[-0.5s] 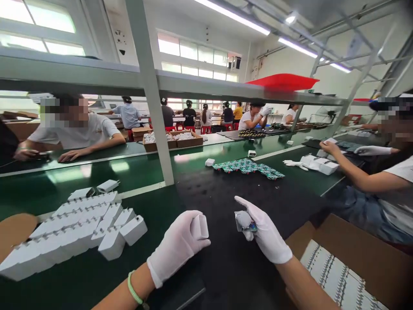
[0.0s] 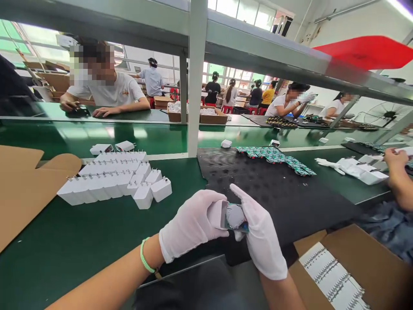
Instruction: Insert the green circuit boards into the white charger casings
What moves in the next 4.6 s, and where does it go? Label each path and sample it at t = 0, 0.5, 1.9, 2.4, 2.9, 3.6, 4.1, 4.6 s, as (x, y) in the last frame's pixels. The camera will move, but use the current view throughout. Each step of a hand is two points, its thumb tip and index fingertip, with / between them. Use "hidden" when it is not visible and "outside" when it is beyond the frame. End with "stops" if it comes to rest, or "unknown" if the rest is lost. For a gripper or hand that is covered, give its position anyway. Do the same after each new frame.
green circuit board: (236, 217) (231, 222) hidden (228, 210) (230, 213) (232, 220) (244, 226) (245, 230)
left hand: (227, 232)/(226, 201) (229, 226)/(227, 205) (220, 211)/(222, 215) (221, 219)/(221, 199) (218, 206)/(227, 202) (223, 216)/(217, 190) (226, 237)/(232, 213) (226, 233)/(234, 208)
right hand: (242, 194)/(231, 186) (234, 199)/(227, 188) (234, 200)/(214, 195) (216, 218)/(232, 194) (241, 205)/(222, 192) (220, 220)/(224, 197) (240, 234)/(259, 205) (245, 241)/(259, 206)

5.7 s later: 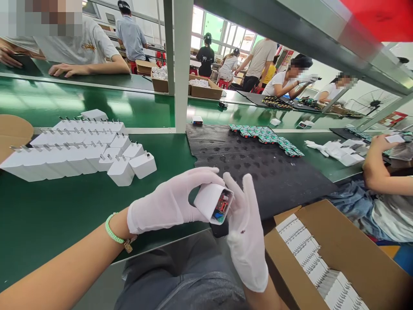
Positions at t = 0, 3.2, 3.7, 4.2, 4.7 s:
white charger casing: (143, 165) hidden hidden (175, 193) (175, 196)
green circuit board: hidden hidden (271, 161) (204, 189) (198, 192)
right hand: (233, 235)/(249, 174) (285, 149)/(288, 149) (280, 147)/(272, 163) (207, 174)/(211, 195) (200, 176)/(210, 196)

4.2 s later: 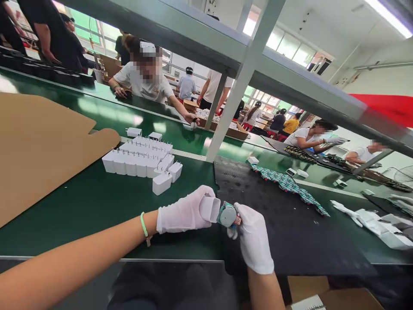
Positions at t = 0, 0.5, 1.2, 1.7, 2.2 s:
white charger casing: (210, 209) (210, 213) (211, 218) (210, 216) (209, 214)
green circuit board: (228, 215) (221, 216) (223, 224) stops
left hand: (212, 221)/(214, 203) (209, 222)/(213, 205) (212, 231)/(218, 208) stops
right hand: (234, 202)/(233, 223) (226, 202)/(231, 223) (228, 206)/(237, 229) (235, 207)/(243, 227) (236, 206)/(244, 229)

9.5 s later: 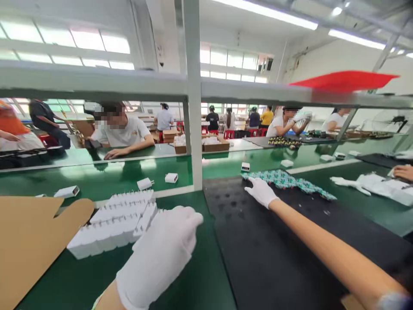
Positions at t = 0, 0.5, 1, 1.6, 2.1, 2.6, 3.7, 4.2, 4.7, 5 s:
white charger casing: hidden hidden hidden (208, 226) (207, 239) (209, 248) hidden (217, 234) (211, 234) (213, 237)
green circuit board: hidden hidden (236, 192) (221, 224) (226, 229) (223, 235) hidden (221, 223) (223, 228) (223, 231)
right hand: (246, 186)/(247, 180) (245, 178)/(246, 175) (233, 186)/(231, 190) (225, 212)/(224, 223) (225, 215)/(227, 228) (226, 220)/(215, 215) unknown

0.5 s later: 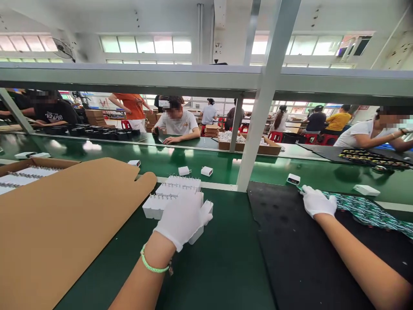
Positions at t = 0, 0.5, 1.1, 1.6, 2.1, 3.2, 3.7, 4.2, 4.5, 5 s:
white charger casing: hidden hidden (239, 230) (236, 242) (237, 252) hidden (248, 241) (241, 239) (243, 243) (248, 244)
green circuit board: hidden (295, 209) (280, 242) (285, 249) (284, 256) hidden (277, 240) (281, 247) (280, 250) (272, 245)
right hand: (300, 193)/(302, 190) (292, 201)/(287, 204) (287, 230)/(283, 241) (286, 233)/(285, 248) (292, 242)/(269, 227) unknown

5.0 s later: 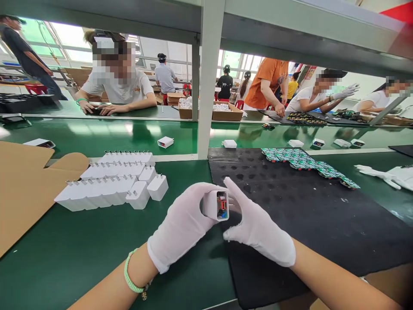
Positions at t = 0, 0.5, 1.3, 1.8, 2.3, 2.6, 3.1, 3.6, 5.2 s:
white charger casing: (215, 205) (219, 212) (172, 170) (149, 148) (140, 149) stops
green circuit board: (222, 205) (231, 218) hidden hidden hidden hidden hidden hidden hidden
white charger casing: (157, 187) (157, 187) (157, 187) (183, 193) (207, 199) (221, 202) (222, 204) (223, 206) (218, 196)
left hand: (215, 209)/(218, 192) (224, 215)/(232, 200) (188, 148)/(186, 138) (180, 145)/(182, 141) unknown
right hand: (219, 236)/(223, 180) (230, 213)/(211, 203) (245, 202)/(214, 182) (218, 197)/(207, 177) (218, 188)/(212, 179) (233, 176)/(233, 166) (264, 159)/(269, 156) (265, 158)/(271, 156) (246, 201)/(236, 184)

